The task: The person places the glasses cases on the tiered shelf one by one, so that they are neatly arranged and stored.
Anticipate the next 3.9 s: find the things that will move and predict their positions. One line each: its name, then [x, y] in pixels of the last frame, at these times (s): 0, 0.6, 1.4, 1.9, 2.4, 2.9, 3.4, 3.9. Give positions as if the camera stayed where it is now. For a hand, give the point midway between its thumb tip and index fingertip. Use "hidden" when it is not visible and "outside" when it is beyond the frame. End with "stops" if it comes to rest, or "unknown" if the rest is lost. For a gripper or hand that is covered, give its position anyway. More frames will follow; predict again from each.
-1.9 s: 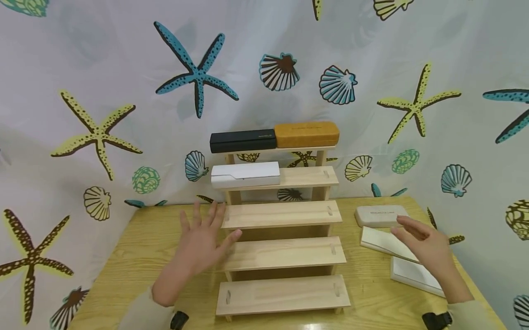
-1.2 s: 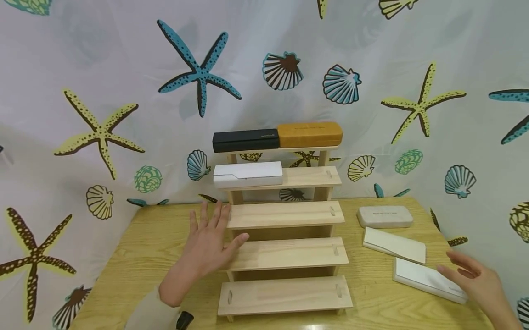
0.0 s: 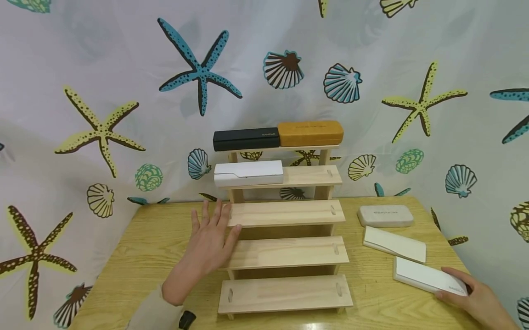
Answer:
white rectangular glasses case: [430, 279] [430, 277] [415, 235] [392, 201] [369, 184] [349, 175] [332, 174] [323, 171]
right hand: [407, 265] [406, 268] [395, 229] [375, 199] [354, 183] [335, 174] [320, 172] [311, 169]

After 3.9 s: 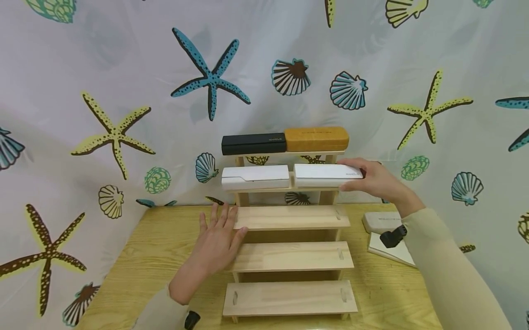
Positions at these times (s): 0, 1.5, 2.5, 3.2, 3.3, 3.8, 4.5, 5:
left hand: [230, 210] [230, 211] [230, 211] [231, 211] [231, 211] [231, 211] [231, 241] [231, 240]
right hand: [316, 173] [311, 174] [356, 181] [384, 222] [385, 225] [385, 235] [385, 244] [386, 248]

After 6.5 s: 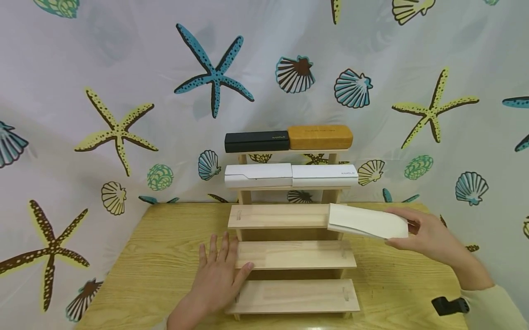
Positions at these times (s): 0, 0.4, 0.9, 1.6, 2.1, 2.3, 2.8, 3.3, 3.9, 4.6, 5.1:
cream flap glasses case: [368, 222] [342, 217] [313, 214] [283, 215] [271, 215] [268, 215] [263, 214] stops
right hand: [358, 218] [336, 213] [309, 210] [283, 209] [272, 208] [269, 208] [265, 206] [264, 207] [269, 204] [336, 201] [363, 205]

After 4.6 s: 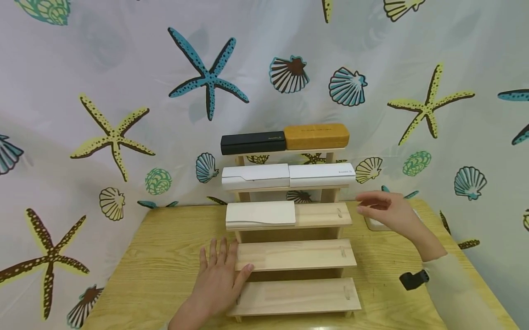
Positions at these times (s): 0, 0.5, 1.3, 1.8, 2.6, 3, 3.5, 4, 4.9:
rounded beige glasses case: [379, 224] [379, 224] [379, 224] [391, 217] [388, 218] [386, 218] [385, 218] [385, 216] [387, 209]
right hand: [334, 200] [362, 204] [376, 203] [376, 207] [372, 210] [373, 214] [372, 219] [373, 215] [379, 208]

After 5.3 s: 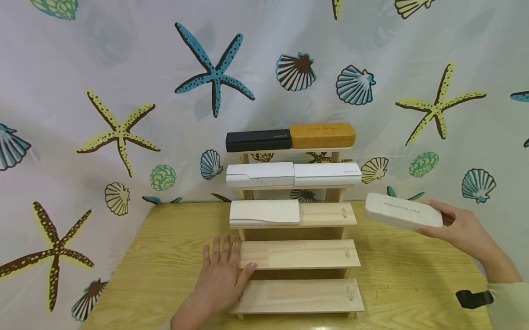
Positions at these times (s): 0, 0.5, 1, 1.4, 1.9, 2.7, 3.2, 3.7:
rounded beige glasses case: [403, 212] [385, 212] [360, 211] [348, 210] [340, 211] [334, 211] stops
right hand: [388, 209] [375, 208] [353, 205] [340, 205] [332, 205] [327, 205] stops

